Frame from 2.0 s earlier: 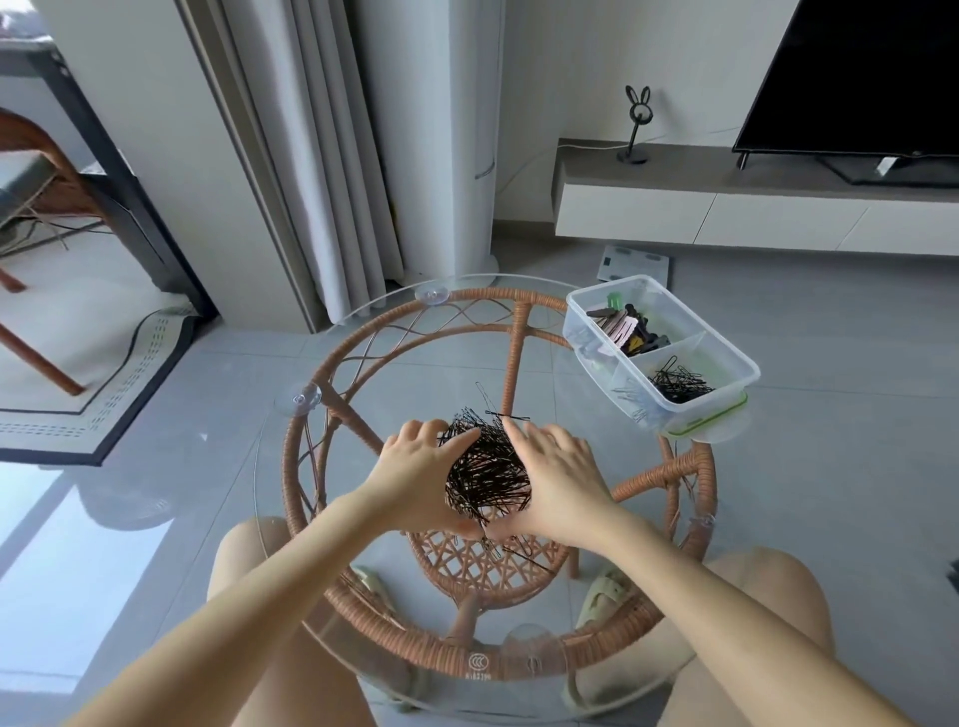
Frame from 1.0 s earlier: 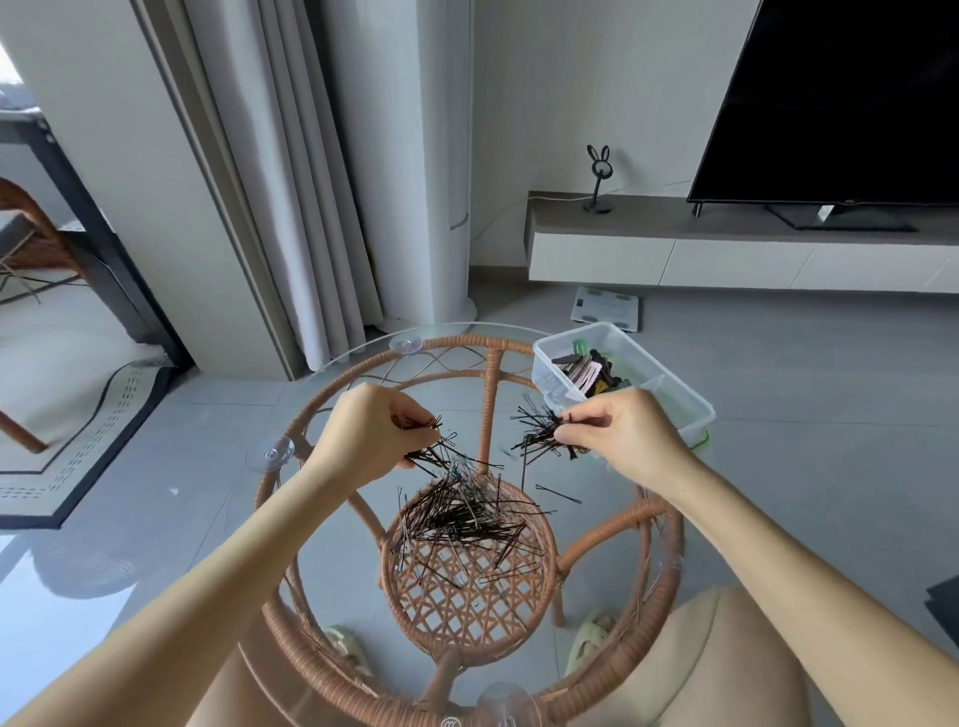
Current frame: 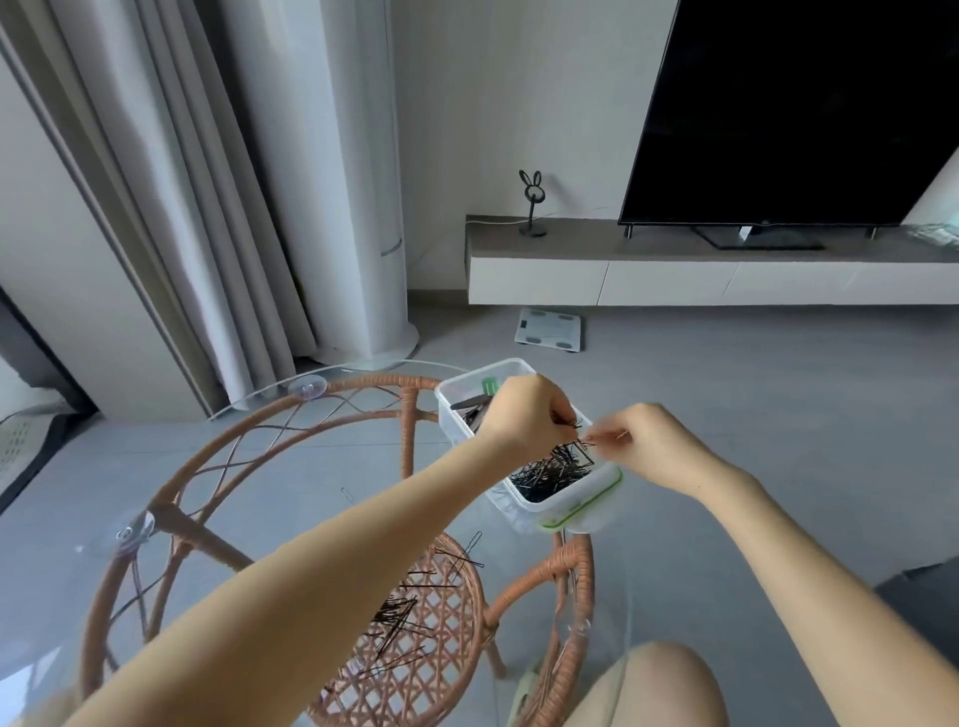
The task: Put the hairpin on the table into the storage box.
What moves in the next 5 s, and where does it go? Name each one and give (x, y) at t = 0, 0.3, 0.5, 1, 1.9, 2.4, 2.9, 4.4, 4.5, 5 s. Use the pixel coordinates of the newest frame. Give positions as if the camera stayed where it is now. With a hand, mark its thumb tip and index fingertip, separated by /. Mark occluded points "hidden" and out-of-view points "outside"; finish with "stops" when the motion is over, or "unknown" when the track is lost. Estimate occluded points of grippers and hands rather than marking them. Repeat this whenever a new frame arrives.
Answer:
bunch of black hairpins: (566, 450) (575, 464) (559, 463) (338, 596) (352, 642) (331, 666) (353, 634) (522, 439) (543, 451) (360, 641)
left hand: (564, 427)/(567, 431) (558, 463)/(572, 449) (538, 452)/(556, 438) (338, 484)/(346, 468) (361, 532)/(389, 529) (297, 615)/(291, 595) (350, 660)/(335, 626) (509, 427)/(510, 433) (523, 438)/(521, 449) (544, 449)/(529, 463)
right hand: (592, 449)/(580, 439) (591, 440)/(579, 430) (575, 446)/(556, 438) (439, 528)/(428, 493) (426, 536)/(418, 515) (396, 594)/(408, 565) (363, 662)/(370, 589) (555, 451)/(538, 444) (588, 431)/(563, 432) (583, 431)/(568, 429)

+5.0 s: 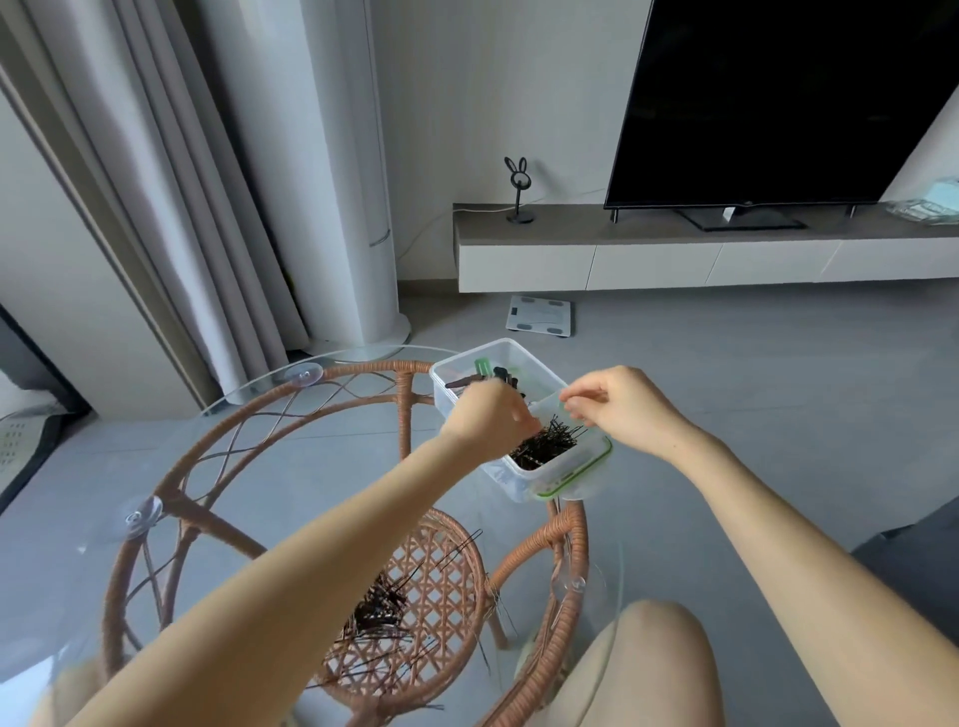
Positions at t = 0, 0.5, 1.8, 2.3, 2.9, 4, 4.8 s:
bunch of black hairpins: (378, 609) (378, 609) (358, 596) (368, 588) (371, 576) (391, 549) (542, 438)
left hand: (535, 419)/(521, 434) (338, 547)/(337, 521) (338, 649)/(320, 562) (367, 604)/(368, 558) (358, 598)/(339, 511) (375, 523)/(387, 516) (536, 415)/(539, 421)
right hand: (572, 401)/(558, 400) (468, 561)/(487, 542) (390, 637)/(411, 544) (367, 614)/(371, 557) (401, 565)/(398, 544) (556, 428)/(550, 426) (609, 409)/(586, 410)

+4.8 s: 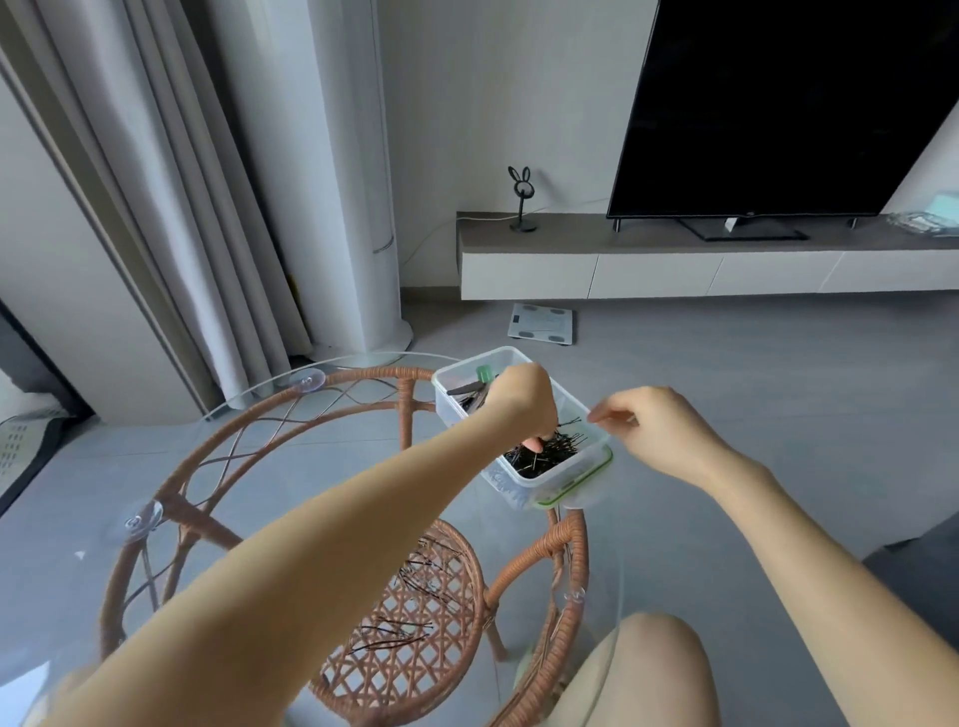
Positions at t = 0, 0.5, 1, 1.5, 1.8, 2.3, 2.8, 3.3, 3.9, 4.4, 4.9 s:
bunch of black hairpins: (542, 447) (379, 593) (393, 588) (373, 614) (378, 618) (374, 601) (376, 595) (371, 564) (514, 427) (547, 445) (395, 584)
left hand: (536, 424)/(540, 430) (507, 424)/(528, 418) (384, 552)/(394, 514) (357, 641)/(331, 575) (392, 680)/(349, 612) (353, 612)/(345, 610) (342, 596)/(349, 589) (351, 560)/(340, 559) (489, 432)/(471, 453) (546, 437)/(530, 441) (353, 499)/(357, 483)
right hand: (609, 418)/(587, 419) (574, 426)/(580, 446) (421, 530)/(434, 489) (407, 624)/(435, 539) (354, 661)/(406, 574) (407, 592)/(407, 582) (482, 495)/(486, 506) (537, 442)/(539, 443) (571, 413)/(569, 423) (561, 533)/(588, 531) (494, 551)/(492, 539)

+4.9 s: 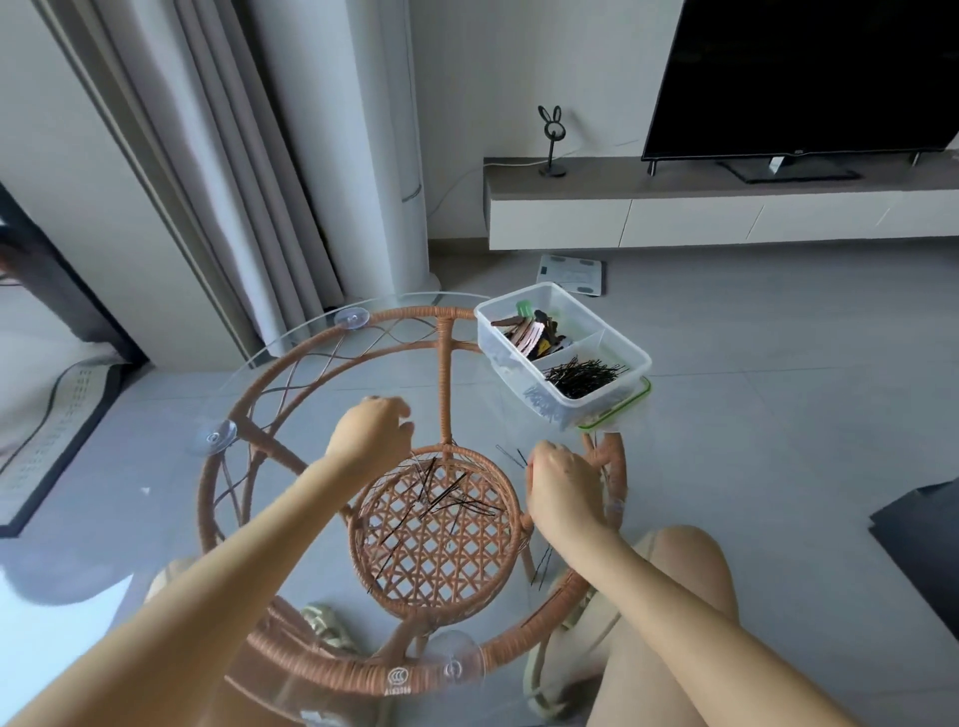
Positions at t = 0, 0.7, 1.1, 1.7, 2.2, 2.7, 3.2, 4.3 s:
bunch of black hairpins: (447, 495) (423, 506) (423, 501) (439, 498) (455, 516) (435, 519) (483, 462) (593, 372)
left hand: (407, 418)/(409, 407) (393, 497)/(396, 494) (402, 535)/(399, 482) (448, 527)/(413, 476) (448, 547)/(405, 521) (375, 554)/(391, 559) (396, 552)/(421, 561) (567, 360)/(565, 378)
right hand: (538, 467)/(535, 458) (557, 507)/(556, 494) (463, 524)/(440, 489) (465, 484)/(407, 478) (456, 525)/(453, 490) (465, 508)/(455, 503) (495, 457)/(503, 467) (611, 354)/(598, 356)

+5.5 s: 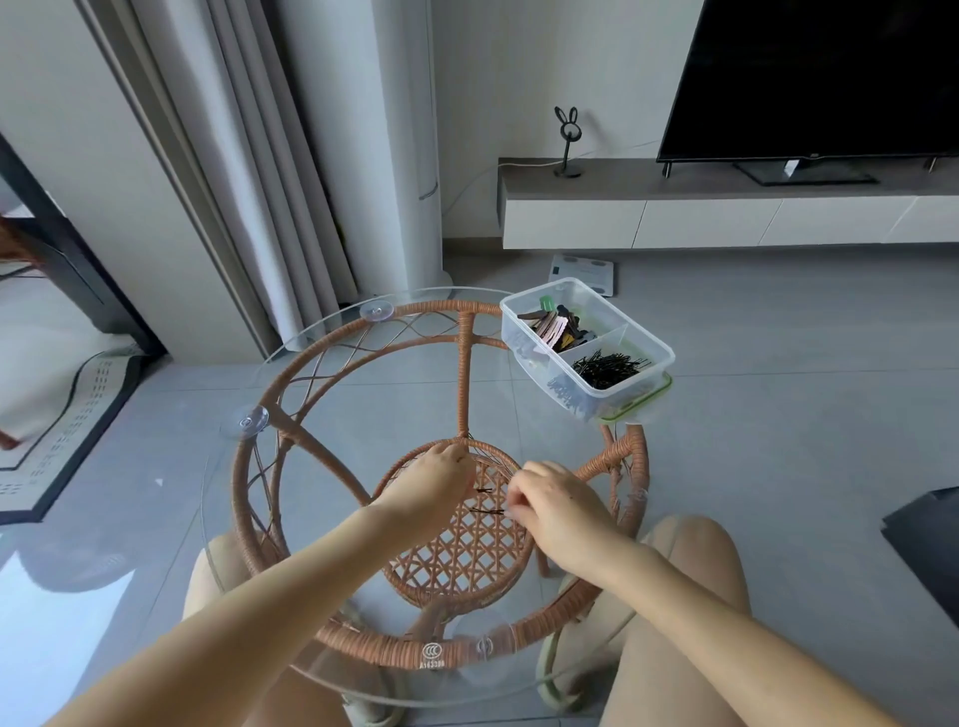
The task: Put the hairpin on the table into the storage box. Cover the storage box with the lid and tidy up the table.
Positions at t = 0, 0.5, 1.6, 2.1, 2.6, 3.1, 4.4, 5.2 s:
bunch of black hairpins: (490, 499) (515, 480) (603, 370) hidden hidden hidden hidden hidden
clear plastic storage box: (586, 348) (586, 348) (587, 349) (483, 408) (431, 444) (430, 445) (431, 453) (431, 455)
green-rimmed lid with flower print: (638, 402) (638, 402) (638, 402) (638, 402) (589, 356) (563, 292) (430, 429) (428, 431)
left hand: (466, 475)/(469, 473) (461, 449)/(457, 457) (530, 320)/(523, 326) (415, 338)/(416, 333) (335, 391)/(353, 367) (354, 326)/(351, 317) (351, 428)/(338, 449) (350, 426)/(332, 444)
right hand: (505, 496)/(508, 495) (534, 475)/(531, 470) (616, 365)/(674, 345) (570, 401)/(580, 355) (565, 402)/(598, 391) (645, 257)/(628, 285) (488, 350)/(510, 373) (494, 351)/(516, 376)

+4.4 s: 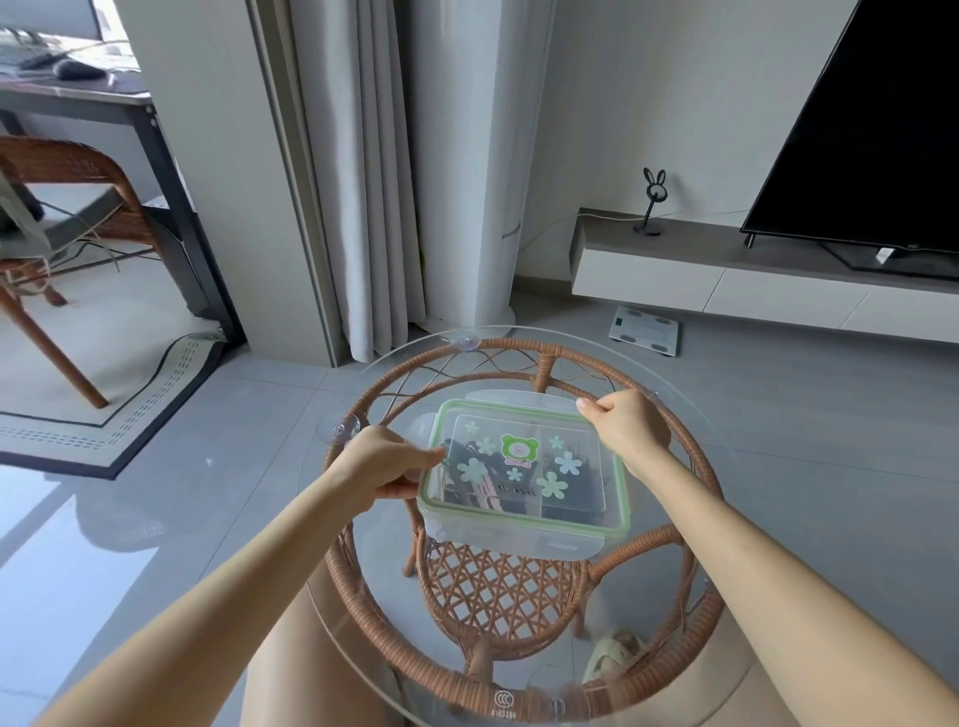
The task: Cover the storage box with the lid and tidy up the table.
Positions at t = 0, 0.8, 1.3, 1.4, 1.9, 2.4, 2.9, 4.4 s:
left hand: (449, 453)/(431, 470) (449, 451)/(432, 465) (454, 451)/(435, 470) (453, 452)/(434, 474) (448, 444)/(404, 465) (438, 437)/(424, 471) (448, 445)/(429, 497) (474, 454)/(470, 506)
right hand: (583, 398)/(607, 426) (589, 401)/(613, 430) (589, 396)/(604, 433) (595, 397)/(605, 404) (601, 455)/(645, 486) (606, 445)/(636, 498) (597, 437)/(601, 487) (577, 436)/(608, 465)

